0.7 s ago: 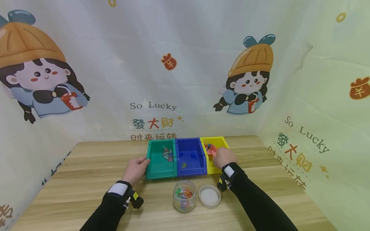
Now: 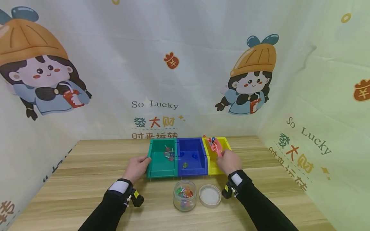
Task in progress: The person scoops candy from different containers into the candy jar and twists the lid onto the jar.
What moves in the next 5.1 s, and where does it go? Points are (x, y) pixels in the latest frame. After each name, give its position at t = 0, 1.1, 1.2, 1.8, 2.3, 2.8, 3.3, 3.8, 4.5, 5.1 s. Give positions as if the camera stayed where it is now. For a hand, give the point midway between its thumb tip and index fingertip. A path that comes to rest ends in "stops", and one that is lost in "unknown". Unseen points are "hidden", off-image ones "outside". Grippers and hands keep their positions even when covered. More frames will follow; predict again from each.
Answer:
pink plastic scoop: (216, 147) (224, 143) (224, 143) (221, 146) (218, 155) (212, 168) (204, 180) (203, 179) (213, 162) (226, 155)
bunch of colorful lollipops: (212, 142) (220, 139) (220, 139) (216, 142) (212, 152) (206, 166) (193, 184) (185, 192) stops
left hand: (148, 153) (154, 153) (157, 156) (171, 174) (180, 186) stops
right hand: (213, 155) (222, 150) (222, 150) (223, 152) (222, 161) (219, 172) (212, 176) (209, 175) (218, 161) (229, 157)

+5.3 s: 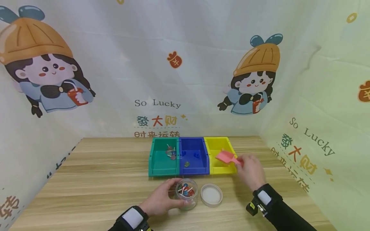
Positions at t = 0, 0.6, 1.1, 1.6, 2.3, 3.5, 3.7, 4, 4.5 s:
white round jar lid: (212, 194) (212, 194) (212, 194) (211, 194) (202, 174) (187, 188) stops
right hand: (229, 159) (228, 162) (210, 172) (201, 185) (195, 173) (183, 188) (182, 188) stops

